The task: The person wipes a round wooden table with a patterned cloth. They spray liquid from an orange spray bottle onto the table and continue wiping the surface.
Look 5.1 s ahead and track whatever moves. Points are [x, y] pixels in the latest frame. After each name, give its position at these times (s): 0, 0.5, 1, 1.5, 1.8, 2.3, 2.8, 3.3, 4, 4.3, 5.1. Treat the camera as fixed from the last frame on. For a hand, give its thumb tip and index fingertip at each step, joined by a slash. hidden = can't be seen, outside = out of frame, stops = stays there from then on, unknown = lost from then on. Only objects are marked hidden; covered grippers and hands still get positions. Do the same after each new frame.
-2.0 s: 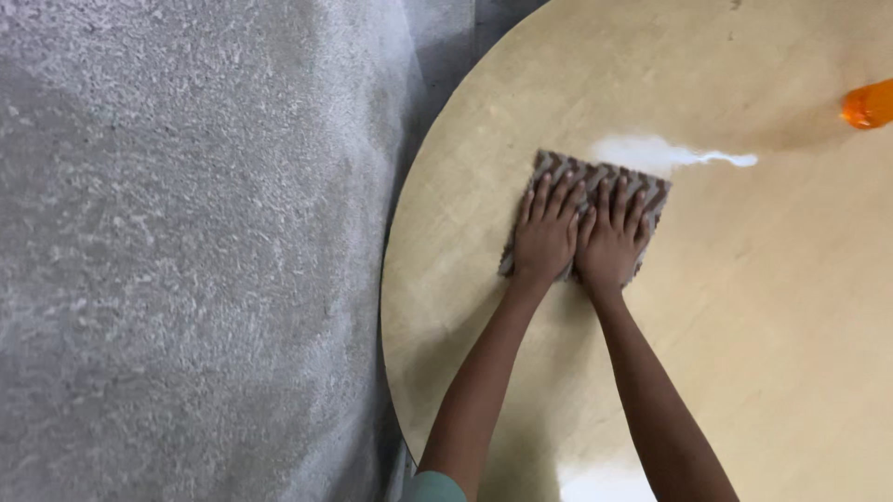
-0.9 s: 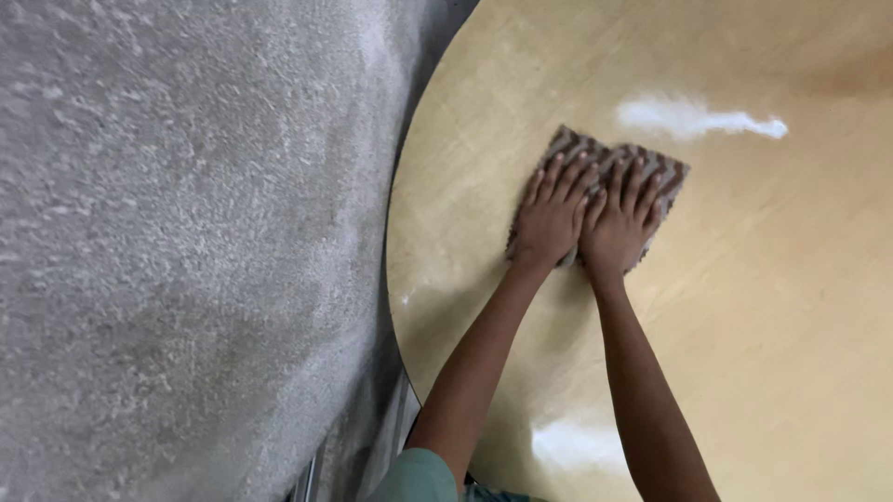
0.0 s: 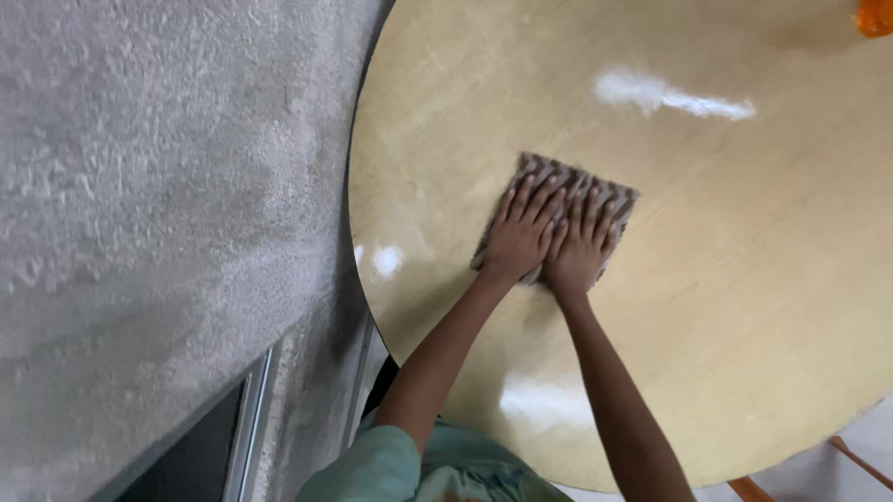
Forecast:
brown zigzag-patterned cloth: [558, 220] [449, 221] [565, 303] [453, 163] [465, 310] [574, 260] [464, 338] [608, 340] [545, 345] [635, 317] [558, 303]
left hand: [551, 224]/[557, 189] [437, 228]/[424, 193] [559, 307]/[568, 271] [434, 171]/[425, 136] [457, 311]/[446, 277] [573, 263]/[580, 229] [459, 343]/[442, 313] [602, 344]/[610, 310] [540, 345]/[530, 313] [634, 323]/[643, 289] [553, 302]/[544, 269]
right hand: [561, 222]/[578, 193] [449, 221]/[455, 186] [566, 303]/[585, 277] [449, 161]/[459, 124] [468, 311]/[471, 282] [580, 260]/[601, 238] [468, 339]/[467, 309] [611, 340]/[626, 315] [548, 343]/[552, 314] [641, 321]/[654, 296] [564, 298]/[567, 269]

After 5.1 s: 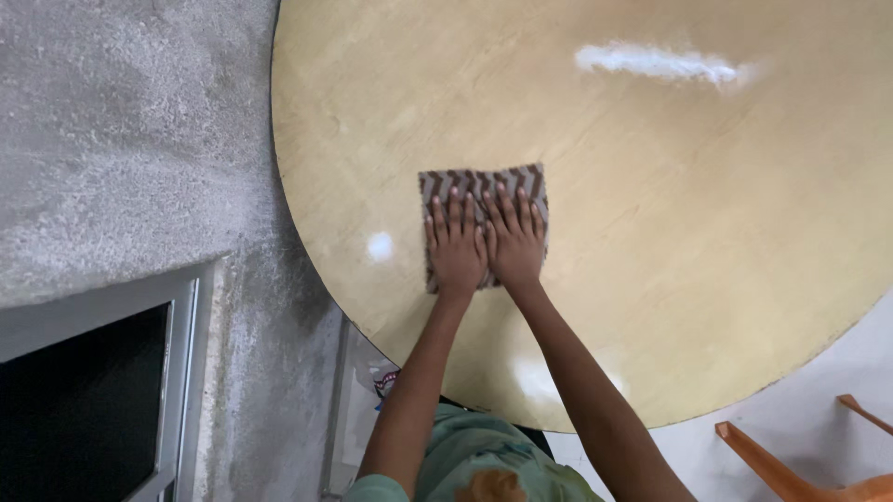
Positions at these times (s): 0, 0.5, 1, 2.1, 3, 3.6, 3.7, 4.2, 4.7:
brown zigzag-patterned cloth: [484, 227] [591, 111] [437, 93] outside outside [431, 174] [468, 220] [521, 65] [463, 247]
left hand: [480, 228]/[467, 194] [581, 115]/[591, 78] [439, 102]/[423, 67] outside outside [427, 176]/[416, 141] [469, 220]/[461, 186] [506, 65]/[511, 26] [463, 248]/[456, 214]
right hand: [489, 222]/[489, 192] [592, 110]/[611, 81] [443, 92]/[445, 52] outside outside [432, 176]/[436, 141] [473, 219]/[478, 188] [523, 58]/[542, 26] [468, 248]/[475, 219]

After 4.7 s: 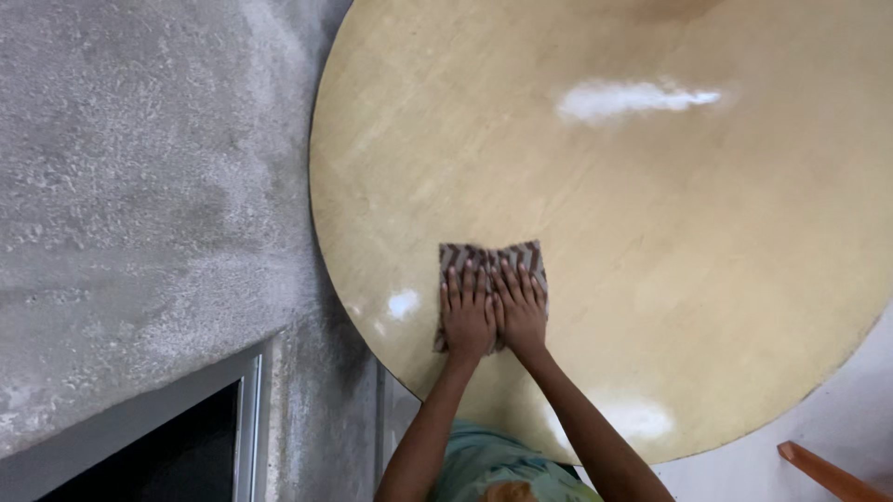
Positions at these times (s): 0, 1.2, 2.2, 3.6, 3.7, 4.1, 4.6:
brown zigzag-patterned cloth: [491, 296] [523, 319] [490, 331] [507, 360] [515, 368] [508, 357] [505, 350]
left hand: [491, 297]/[482, 268] [523, 322]/[515, 290] [482, 333]/[466, 304] [499, 424]/[496, 420] [518, 439]/[509, 431] [494, 434]/[471, 424] [482, 423]/[474, 423]
right hand: [496, 296]/[498, 269] [529, 318]/[530, 291] [494, 333]/[488, 306] [571, 383]/[573, 375] [595, 389]/[597, 379] [547, 387]/[548, 370] [553, 368]/[556, 374]

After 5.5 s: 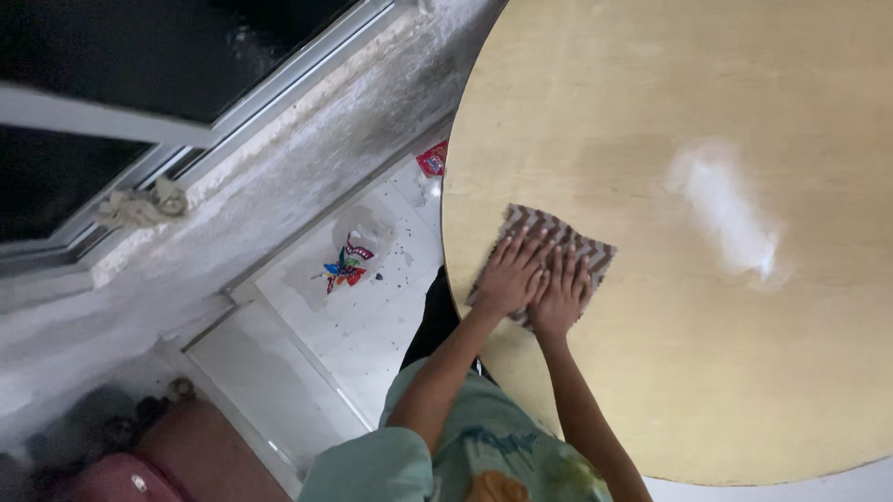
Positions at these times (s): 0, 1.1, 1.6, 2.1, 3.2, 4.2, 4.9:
brown zigzag-patterned cloth: [544, 268] [618, 279] [507, 206] [605, 298] [617, 332] [606, 324] [741, 248]
left hand: [542, 271]/[551, 239] [613, 280]/[627, 252] [497, 213]/[490, 179] [606, 303]/[608, 270] [619, 344]/[620, 312] [597, 334]/[584, 307] [728, 248]/[727, 216]
right hand: [545, 271]/[560, 248] [619, 277]/[637, 254] [506, 208]/[512, 176] [608, 305]/[619, 280] [625, 345]/[631, 319] [608, 339]/[608, 312] [735, 250]/[752, 223]

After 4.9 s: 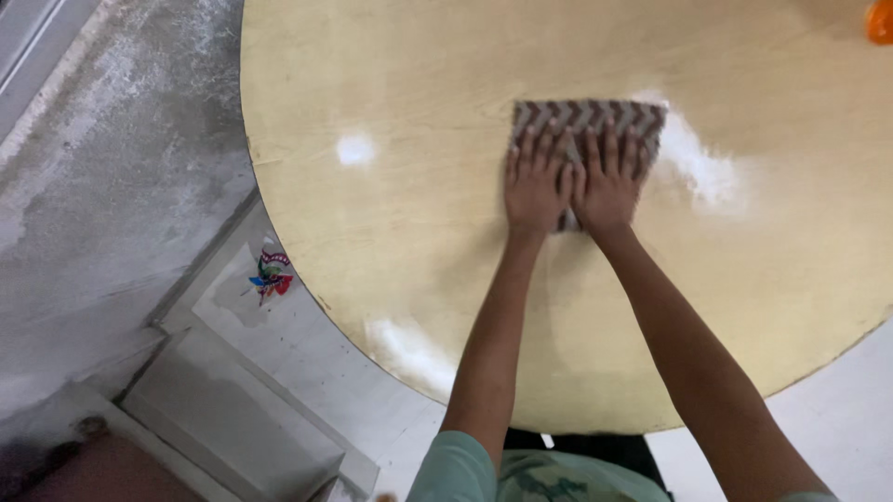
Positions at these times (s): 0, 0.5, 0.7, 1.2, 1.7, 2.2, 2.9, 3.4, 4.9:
brown zigzag-patterned cloth: [582, 160] [551, 292] [645, 304] [674, 199] [833, 263] [719, 212] outside outside outside
orange spray bottle: [882, 22] [882, 22] [882, 22] [882, 22] [882, 22] [882, 22] [882, 22] [882, 22] [827, 106]
left hand: [566, 163]/[558, 127] [548, 300]/[527, 271] [645, 298]/[634, 262] [660, 205]/[643, 173] [832, 268]/[826, 229] [715, 219]/[694, 188] outside outside [842, 101]/[785, 117]
right hand: [577, 165]/[590, 130] [555, 300]/[546, 271] [656, 304]/[654, 276] [679, 207]/[674, 170] [836, 269]/[838, 238] [729, 218]/[725, 184] outside outside outside

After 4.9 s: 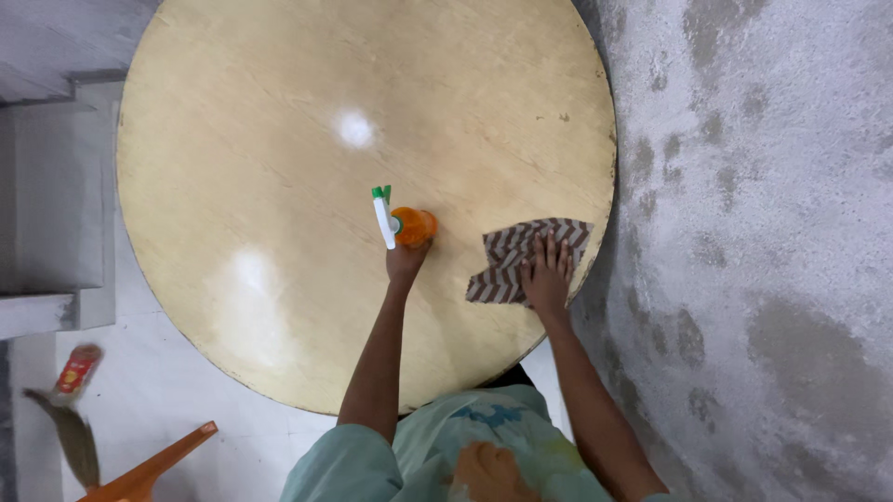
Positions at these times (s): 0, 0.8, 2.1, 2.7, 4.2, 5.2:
brown zigzag-patterned cloth: [529, 259] [525, 284] [515, 208] [556, 107] [510, 276] [559, 190]
left hand: [433, 239]/[413, 229] [468, 313]/[469, 307] [499, 272]/[492, 251] [546, 112]/[544, 85] [496, 284]/[503, 258] [550, 196]/[557, 171]
right hand: [527, 259]/[538, 233] [518, 324]/[520, 314] [536, 237]/[541, 219] [557, 108]/[565, 85] [508, 279]/[522, 258] [559, 193]/[571, 172]

